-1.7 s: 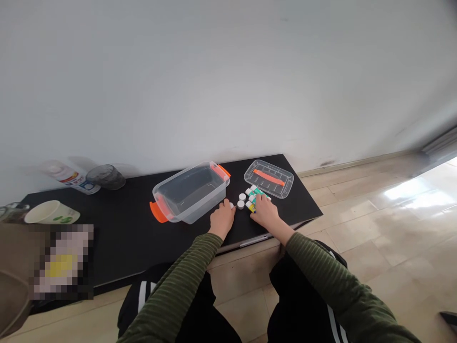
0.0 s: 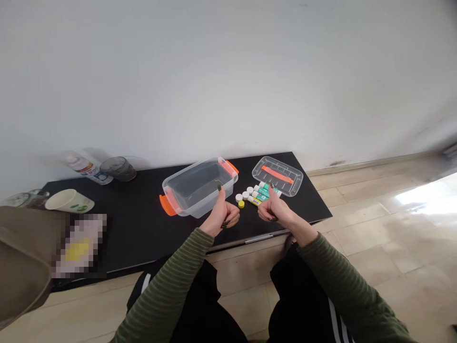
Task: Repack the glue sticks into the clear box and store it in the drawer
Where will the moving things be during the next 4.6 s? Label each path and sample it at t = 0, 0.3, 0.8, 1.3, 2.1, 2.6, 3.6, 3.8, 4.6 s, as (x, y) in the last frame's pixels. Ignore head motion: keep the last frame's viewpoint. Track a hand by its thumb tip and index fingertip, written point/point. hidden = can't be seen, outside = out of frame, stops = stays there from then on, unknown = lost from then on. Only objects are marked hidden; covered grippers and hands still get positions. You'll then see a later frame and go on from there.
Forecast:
yellow glue stick: (256, 202) (256, 202) (254, 202) (255, 204) (250, 207) (250, 215) (260, 209) stops
left hand: (221, 188)/(227, 219) (233, 190)/(235, 216) (242, 209)/(243, 203) (240, 207)/(239, 204) (244, 202)/(242, 198) (246, 211)/(245, 208) (237, 202)/(238, 198) (238, 203)/(238, 200) (242, 194)/(242, 191)
right hand: (268, 187)/(271, 219) (261, 187)/(261, 215) (257, 206)/(257, 202) (257, 210)/(259, 206) (254, 212)/(253, 206) (253, 221)/(252, 219) (262, 204)/(263, 201) (262, 206)/(263, 202) (255, 207)/(254, 200)

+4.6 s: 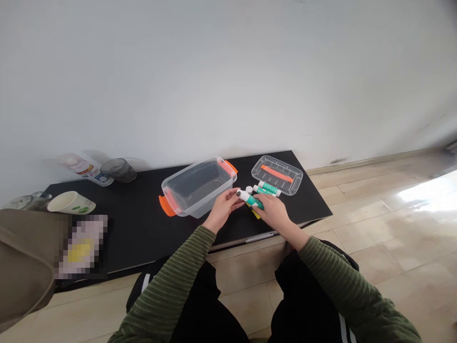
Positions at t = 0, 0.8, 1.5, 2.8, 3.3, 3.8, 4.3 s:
green and white glue stick: (253, 202) (256, 204) (263, 202) (266, 207) stops
white glue cap: (243, 194) (248, 198) (255, 197) stops
white glue cap: hidden hidden (245, 194) (243, 192) (242, 189) (247, 191) (257, 182)
left hand: (241, 193)/(241, 190) (247, 197)/(248, 194) (241, 199)/(247, 195) (242, 192)/(242, 190) (241, 189)/(242, 185) (244, 190)/(245, 187) (246, 187)/(252, 178)
right hand: (254, 206)/(254, 199) (256, 208)/(253, 206) (262, 206)/(265, 204) (269, 194)/(271, 190) (263, 201)/(258, 194) (263, 202)/(256, 194) (271, 196)/(269, 190)

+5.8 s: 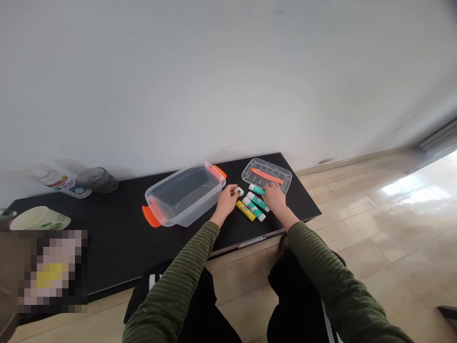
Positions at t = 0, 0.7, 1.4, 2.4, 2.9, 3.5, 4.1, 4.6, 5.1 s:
clear box with orange latches: (185, 195) (185, 195) (185, 195) (190, 201) (194, 228) (199, 228) (202, 226) stops
green and white glue stick: (258, 202) (258, 202) (258, 202) (258, 202) (258, 202) (258, 202) (259, 199) (246, 184) (199, 234)
green and white glue stick: (258, 190) (256, 186) (249, 197) (214, 216) (170, 256) (182, 262) (186, 254) stops
white glue cap: (250, 195) (250, 195) (250, 195) (250, 195) (250, 195) (250, 195) (251, 193) (240, 172) (193, 230)
white glue cap: (239, 191) (236, 187) (238, 194) (204, 204) (162, 253) (171, 255) (176, 248) stops
left hand: (238, 193)/(239, 187) (234, 188)/(235, 185) (236, 193)/(237, 188) (156, 212)/(153, 200) (154, 252)/(155, 238) (157, 246)/(163, 234) (160, 239)/(165, 227) stops
right hand: (264, 195)/(264, 190) (262, 192)/(259, 187) (256, 203)/(249, 195) (217, 225)/(216, 215) (180, 262)/(182, 253) (190, 231)/(188, 229) (262, 202)/(263, 198) (246, 193)/(247, 186) (203, 241)/(204, 235)

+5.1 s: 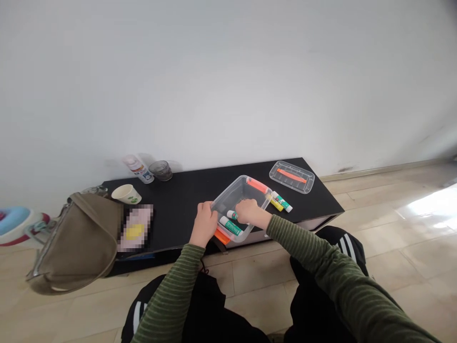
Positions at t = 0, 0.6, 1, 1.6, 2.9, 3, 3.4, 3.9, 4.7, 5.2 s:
clear box with orange latches: (241, 210) (239, 210) (240, 210) (240, 209) (241, 209) (241, 209) (240, 208) (240, 206) (246, 201) (248, 202)
yellow glue stick: (276, 204) (276, 204) (276, 204) (276, 204) (276, 204) (276, 204) (276, 204) (276, 205) (270, 173) (252, 204)
green and white glue stick: (282, 202) (282, 202) (281, 201) (279, 200) (238, 213) (239, 213) (240, 215) (241, 214) (245, 209) (246, 209)
green and white glue stick: (231, 227) (230, 226) (230, 227) (230, 226) (231, 227) (231, 227) (231, 226) (231, 225) (235, 219) (236, 218)
yellow glue cap: (270, 198) (270, 198) (270, 198) (270, 198) hidden hidden hidden (270, 199) (265, 166) (246, 199)
white glue cap: (274, 194) (274, 194) (274, 195) (273, 194) (231, 208) (231, 208) (232, 209) (233, 208) (237, 203) (239, 202)
white glue cap: (224, 220) (223, 220) (222, 221) (223, 220) (222, 221) (222, 221) (222, 220) (224, 218) (228, 212) (229, 211)
left hand: (213, 211)/(215, 205) (213, 211)/(216, 205) (212, 211)/(215, 204) (212, 211)/(215, 205) (213, 211)/(216, 205) (213, 211)/(216, 205) (213, 211)/(216, 204) (213, 209)/(215, 203) (218, 203)/(222, 197) (221, 202)/(225, 195)
right hand: (240, 221)/(240, 217) (255, 191)/(249, 189) (286, 201)/(286, 199) (284, 205)/(285, 203) (243, 216)/(242, 210) unknown

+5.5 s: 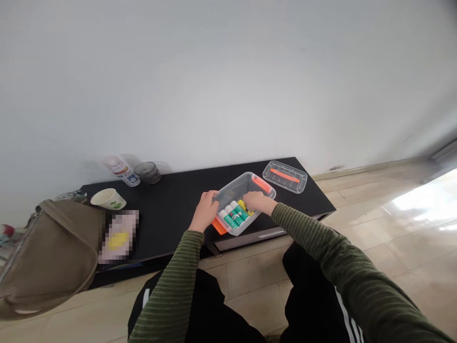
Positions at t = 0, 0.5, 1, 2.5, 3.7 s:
clear lid with orange handle: (286, 176) (285, 175) (286, 172) (249, 194) (248, 194)
yellow glue stick: (246, 209) (253, 202) (260, 198) (259, 201) (266, 198)
green and white glue stick: (240, 211) (243, 207) (246, 203) hidden hidden
green and white glue stick: (229, 220) (230, 213) (229, 210) hidden hidden
yellow glue cap: (241, 204) (250, 198) (256, 195) hidden hidden
white glue cap: (234, 204) (239, 200) (243, 197) hidden hidden
white glue cap: (228, 209) (233, 203) (234, 201) hidden hidden
white glue cap: (223, 213) (227, 207) (227, 203) hidden hidden
left hand: (215, 203)/(220, 195) (216, 195)/(218, 187) (213, 191)/(210, 195) (223, 193)/(221, 192) (227, 200)/(225, 200)
right hand: (249, 208)/(246, 206) (293, 183)/(290, 181) (299, 186)/(295, 184) (263, 171)/(263, 178) (271, 191)/(271, 191)

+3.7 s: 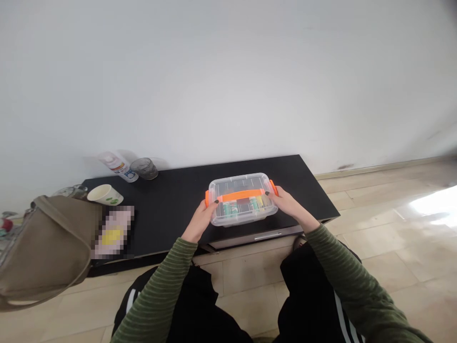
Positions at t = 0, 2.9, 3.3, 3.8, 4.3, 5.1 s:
clear box with orange latches: (242, 202) (266, 267) (259, 266) (246, 261) hidden hidden
clear lid with orange handle: (242, 195) (266, 261) (258, 259) (246, 256) hidden hidden
yellow glue stick: (260, 202) (285, 266) (272, 270) hidden hidden hidden
white drawer: (267, 236) (283, 287) (283, 290) (276, 266) (270, 245) (272, 250)
left hand: (218, 201)/(218, 201) (237, 272)/(232, 270) (236, 266)/(231, 269) (228, 271)/(233, 264) (233, 273)/(236, 260) (214, 298)/(233, 247)
right hand: (267, 193)/(268, 192) (276, 293)/(279, 288) (277, 294)/(279, 289) unknown

